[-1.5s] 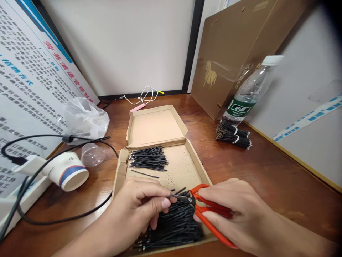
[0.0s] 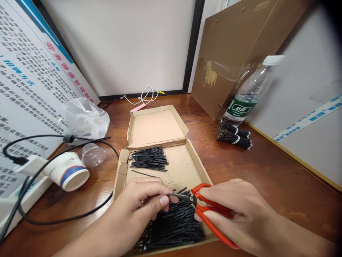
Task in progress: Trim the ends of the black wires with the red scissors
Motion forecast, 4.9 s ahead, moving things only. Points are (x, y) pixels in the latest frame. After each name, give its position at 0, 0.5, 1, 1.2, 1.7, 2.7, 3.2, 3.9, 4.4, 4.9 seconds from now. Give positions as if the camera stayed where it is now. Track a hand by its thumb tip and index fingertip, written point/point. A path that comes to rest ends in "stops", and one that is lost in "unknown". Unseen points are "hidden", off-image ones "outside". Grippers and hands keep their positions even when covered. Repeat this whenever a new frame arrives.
red-handled scissors: (205, 206) (204, 208) (205, 208) (204, 207) (205, 207) (206, 208) (206, 203) (206, 200) stops
short black wire: (165, 196) (166, 198) (166, 196) (166, 196) (166, 196) (166, 196) (158, 189) hidden hidden hidden
short black wire: (145, 173) (145, 173) (145, 173) (145, 173) (145, 173) (145, 173) (145, 173) (154, 177) (151, 173) (148, 170)
left hand: (168, 195)/(172, 212) (170, 198)/(176, 213) (170, 197)/(174, 215) (169, 198)/(177, 211) (169, 199)/(176, 211) (168, 197)/(176, 208) (162, 189)/(168, 195) (151, 175)/(153, 182) (156, 182)/(159, 187) (156, 196)/(158, 206)
right hand: (206, 205)/(209, 219) (206, 205)/(208, 217) (204, 206)/(211, 220) (207, 204)/(210, 218) (205, 205)/(210, 218) (205, 208)/(206, 215) (203, 203)/(214, 218) (204, 197)/(202, 203) (206, 195)/(204, 203) (205, 195)/(205, 206)

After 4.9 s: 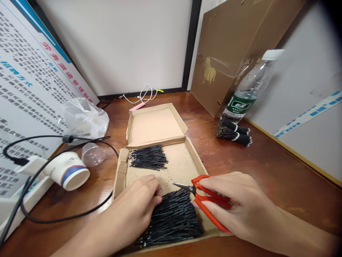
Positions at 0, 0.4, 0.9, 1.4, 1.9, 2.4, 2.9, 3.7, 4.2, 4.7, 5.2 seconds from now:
red-handled scissors: (204, 196) (203, 198) (203, 203) stops
short black wire: (161, 196) (162, 188) (163, 193) (163, 195) (163, 195) stops
left hand: (155, 194)/(157, 204) (161, 186)/(168, 189) (165, 195)/(166, 201) (167, 197)/(166, 201) (167, 196)/(167, 202) (167, 194)/(168, 202) (167, 194)/(169, 202) (165, 192)/(171, 203) (166, 191)/(172, 205) (164, 190)/(171, 207) (164, 188)/(169, 205)
right hand: (204, 192)/(204, 203) (205, 197)/(202, 205) (201, 202)/(210, 215) (202, 202)/(216, 219) (200, 205)/(212, 217) (202, 202)/(213, 217) (202, 202)/(214, 218) (204, 207)/(212, 220) (202, 204)/(213, 219) (202, 201)/(208, 214) (202, 205)/(210, 216)

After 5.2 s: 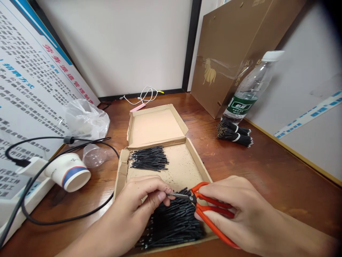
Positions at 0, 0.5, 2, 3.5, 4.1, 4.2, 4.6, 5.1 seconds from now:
right hand: (204, 207)/(212, 218) (202, 205)/(215, 219) (202, 206)/(220, 222) (203, 209)/(220, 222) (202, 206)/(219, 222) (201, 208)/(217, 221) (200, 211)/(213, 221) (202, 209)/(220, 223)

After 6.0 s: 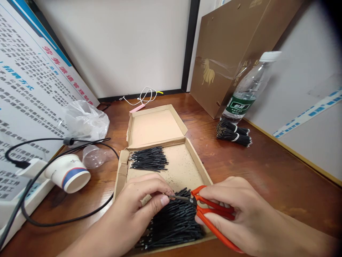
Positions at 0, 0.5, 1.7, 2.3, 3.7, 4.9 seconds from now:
red-handled scissors: (205, 208) (204, 207) (204, 205) (205, 200) (205, 196) (205, 195)
short black wire: (166, 194) (166, 194) (165, 193) (162, 191) (155, 172) hidden
left hand: (167, 194)/(173, 204) (167, 194)/(173, 206) (167, 194)/(172, 200) (165, 189)/(164, 208) (151, 175)/(156, 178) (157, 203)/(159, 209)
right hand: (201, 210)/(214, 223) (202, 208)/(217, 223) (203, 206)/(216, 221) (202, 198)/(204, 206) (202, 194)/(197, 196) (204, 194)/(200, 199)

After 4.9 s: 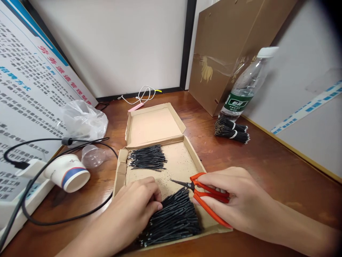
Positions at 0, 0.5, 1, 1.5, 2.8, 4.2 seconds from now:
red-handled scissors: (202, 192) (202, 192) (202, 197) (200, 200) (200, 196) (200, 197)
short black wire: (160, 203) (159, 189) (160, 185) (162, 190) hidden hidden
left hand: (156, 201)/(158, 206) (153, 189)/(152, 199) (162, 186)/(166, 194) (166, 190)/(167, 200) (154, 178)/(157, 183) (163, 181)/(161, 185)
right hand: (201, 191)/(198, 195) (200, 190)/(197, 193) (198, 199)/(207, 210) (196, 204)/(215, 213) (198, 197)/(212, 209) (199, 197)/(206, 207)

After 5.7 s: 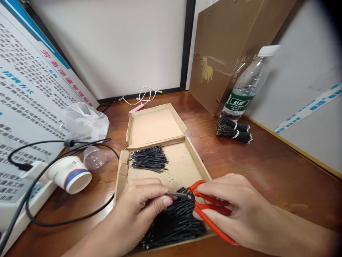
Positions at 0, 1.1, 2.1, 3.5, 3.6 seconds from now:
left hand: (172, 195)/(173, 214) (172, 195)/(173, 212) (170, 197)/(176, 213) (173, 197)/(179, 209) (173, 197)/(179, 209)

